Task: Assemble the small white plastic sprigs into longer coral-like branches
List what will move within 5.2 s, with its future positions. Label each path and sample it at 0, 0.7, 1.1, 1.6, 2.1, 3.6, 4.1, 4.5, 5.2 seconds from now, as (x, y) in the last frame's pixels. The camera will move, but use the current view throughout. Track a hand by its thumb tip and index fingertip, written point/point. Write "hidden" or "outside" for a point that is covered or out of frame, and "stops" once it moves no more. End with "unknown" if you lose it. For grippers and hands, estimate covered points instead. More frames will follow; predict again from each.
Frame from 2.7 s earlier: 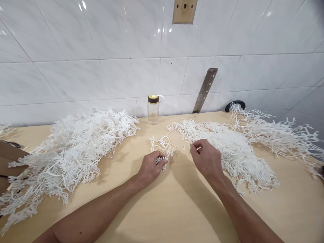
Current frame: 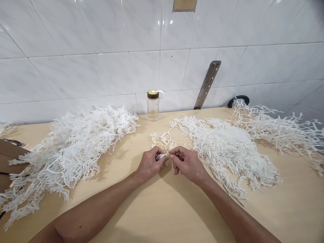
left hand: (168, 156)/(165, 157) (166, 157)/(167, 160) (164, 156)/(164, 160) (165, 156)/(164, 160) (164, 157)/(166, 163) (167, 160)/(165, 166) (164, 160)/(165, 165) (167, 158)/(163, 166) (167, 152)/(161, 162)
right hand: (170, 156)/(171, 155) (170, 156)/(169, 157) (169, 155)/(169, 157) (170, 157)/(168, 156) (172, 159)/(170, 157) (172, 160)/(169, 159) (173, 160)/(170, 161) (200, 143)/(198, 143) (192, 143)/(191, 143)

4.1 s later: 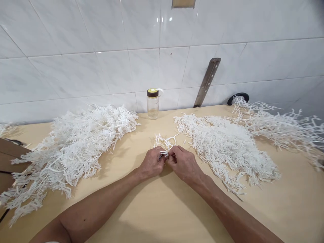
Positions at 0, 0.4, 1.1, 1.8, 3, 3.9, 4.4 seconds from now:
left hand: (164, 157)/(166, 163) (168, 155)/(164, 163) (167, 149)/(162, 159) (166, 150)/(169, 149) (166, 163)/(170, 146) (173, 155)/(170, 158) (172, 154)/(171, 162)
right hand: (174, 157)/(170, 159) (200, 140)/(198, 140) (192, 140)/(191, 140) (171, 152)/(171, 158) (173, 156)/(174, 160) (171, 157)/(174, 160) (169, 157)/(171, 160)

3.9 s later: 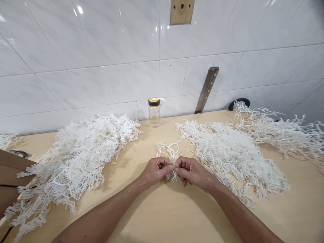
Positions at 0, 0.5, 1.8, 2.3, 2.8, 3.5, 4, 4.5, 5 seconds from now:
small white plastic coral branch: (172, 159) (172, 157) (169, 152) (169, 150) (169, 151) (168, 151) (168, 151) (167, 150) (165, 149)
left hand: (176, 166)/(173, 169) (176, 166)/(174, 174) (172, 162)/(170, 161) (170, 162)/(168, 159) (171, 162)/(168, 160) (170, 163)/(169, 161) (170, 163)/(168, 162) (169, 165)/(167, 163) (169, 158)/(164, 159)
right hand: (174, 169)/(177, 172) (172, 168)/(175, 171) (168, 162)/(170, 165) (170, 162)/(170, 165) (169, 164)/(170, 167) (169, 166)/(172, 171) (170, 165)/(170, 169) (169, 171)/(171, 172) (171, 162)/(172, 164)

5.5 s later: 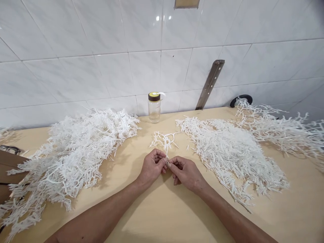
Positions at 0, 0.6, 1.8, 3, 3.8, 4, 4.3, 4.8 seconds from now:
right hand: (168, 163)/(169, 168) (169, 166)/(170, 168) (171, 165)/(169, 166) (168, 165)/(169, 167) (171, 168)/(172, 169) (173, 163)/(174, 163) (169, 164)/(170, 166) (168, 164)/(168, 166)

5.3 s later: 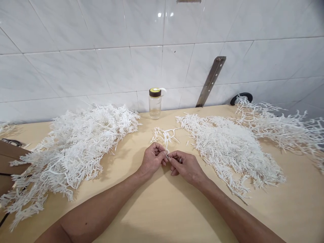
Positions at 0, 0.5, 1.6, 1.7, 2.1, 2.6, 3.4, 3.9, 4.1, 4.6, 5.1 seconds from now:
small white plastic coral branch: (166, 142) (165, 142) (172, 144) (173, 144) (172, 146) (173, 147) stops
left hand: (169, 151)/(164, 151) (168, 154)/(164, 152) (171, 152)/(170, 149) (171, 152)/(170, 148) (172, 154)/(172, 150) (171, 154)/(172, 152) (174, 156)/(170, 161) (175, 157)/(170, 163) (174, 157)/(169, 162) (175, 158)/(169, 164) (174, 155)/(167, 160)
right hand: (168, 158)/(167, 160) (170, 161)/(170, 163) (237, 129)/(232, 127) (213, 135)/(209, 134) (178, 150)/(176, 155) (175, 152)/(177, 156) (177, 158)/(177, 160) (176, 158)/(174, 158) (176, 159)/(173, 158) (177, 157)/(175, 159) (175, 154)/(177, 156)

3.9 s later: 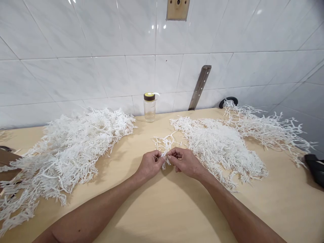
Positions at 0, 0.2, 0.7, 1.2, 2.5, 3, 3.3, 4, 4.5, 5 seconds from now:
right hand: (169, 157)/(168, 158) (169, 158)/(167, 157) (171, 156)/(169, 159) (169, 153)/(170, 156) (168, 158)/(168, 160) (172, 154)/(171, 152) (167, 152)/(169, 160) (167, 159)/(167, 161) (167, 161)/(167, 163) (183, 147)/(183, 148)

